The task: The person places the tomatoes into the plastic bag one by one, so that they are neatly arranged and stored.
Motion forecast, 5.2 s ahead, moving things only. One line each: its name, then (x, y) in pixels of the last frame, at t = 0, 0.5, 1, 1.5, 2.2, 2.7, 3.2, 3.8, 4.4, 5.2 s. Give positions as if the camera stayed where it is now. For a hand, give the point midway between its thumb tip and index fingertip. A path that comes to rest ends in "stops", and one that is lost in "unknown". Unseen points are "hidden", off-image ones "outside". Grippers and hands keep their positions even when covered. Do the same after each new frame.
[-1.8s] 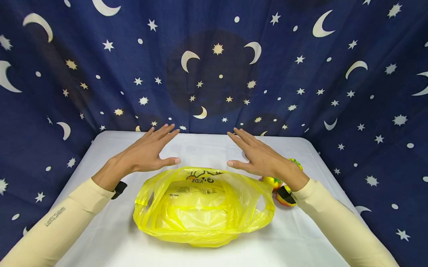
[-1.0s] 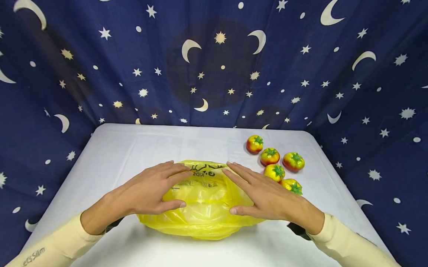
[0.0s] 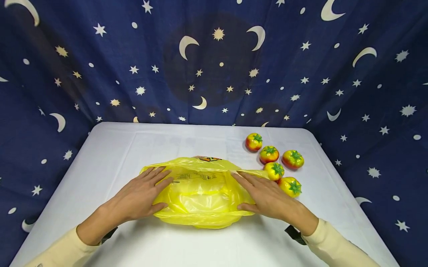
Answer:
yellow plastic bag: (202, 192) (203, 194) (204, 194) (205, 192) (209, 190) stops
left hand: (177, 193) (181, 192) (181, 191) (184, 191) (186, 182) (173, 169) (168, 166) (168, 170) (169, 173) (169, 175)
right hand: (242, 192) (247, 192) (247, 191) (247, 191) (251, 187) (287, 176) (320, 162) (314, 152) (308, 150) (299, 151)

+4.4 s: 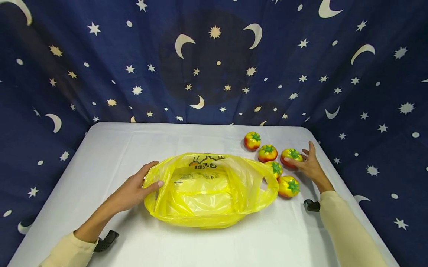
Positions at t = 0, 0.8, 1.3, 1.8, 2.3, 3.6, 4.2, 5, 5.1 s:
yellow-red tomato: (291, 158) (290, 158) (290, 158) (293, 157) (297, 148) (245, 133) (198, 149) (177, 192) (178, 194)
right hand: (306, 149) (297, 150) (294, 152) (297, 153) (301, 143) (244, 132) (198, 152) (178, 197) (178, 199)

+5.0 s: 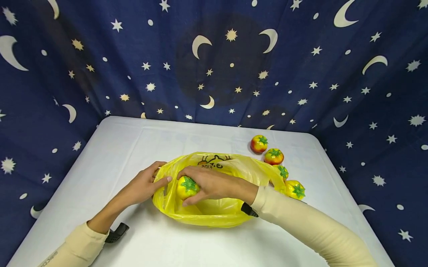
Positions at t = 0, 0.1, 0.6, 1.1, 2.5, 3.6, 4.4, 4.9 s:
yellow-red tomato: (189, 188) (189, 189) (191, 194) (192, 199) (197, 198) stops
right hand: (187, 193) (187, 194) (189, 199) (191, 204) (192, 180) (284, 167) (317, 180) (308, 184)

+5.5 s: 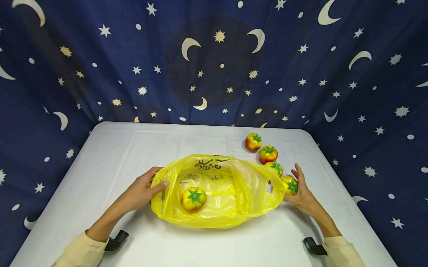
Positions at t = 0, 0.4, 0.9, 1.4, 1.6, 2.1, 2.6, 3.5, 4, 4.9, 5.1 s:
yellow-red tomato: (288, 186) (287, 186) (289, 185) (298, 179) (298, 176) (296, 165) (277, 152) (228, 147) (211, 159) (210, 182) (211, 186)
right hand: (296, 180) (294, 180) (294, 179) (300, 175) (301, 172) (296, 161) (275, 150) (226, 149) (208, 161) (209, 188) (211, 191)

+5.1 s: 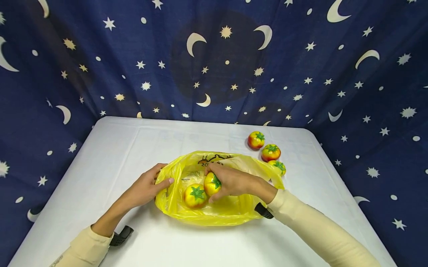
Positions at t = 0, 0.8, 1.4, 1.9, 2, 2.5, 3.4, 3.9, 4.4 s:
right hand: (214, 189) (215, 196) (214, 197) (213, 193) (213, 190) (219, 178) (306, 131) (298, 151) (287, 160)

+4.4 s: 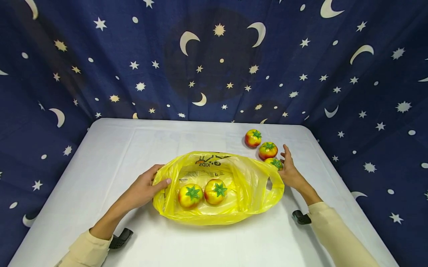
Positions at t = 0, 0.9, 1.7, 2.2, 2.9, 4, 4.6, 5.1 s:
yellow-red tomato: (274, 167) (273, 166) (285, 157) (285, 147) (265, 148) (229, 159) (229, 176) (230, 181)
right hand: (284, 158) (282, 157) (292, 147) (286, 141) (264, 146) (227, 161) (227, 181) (229, 185)

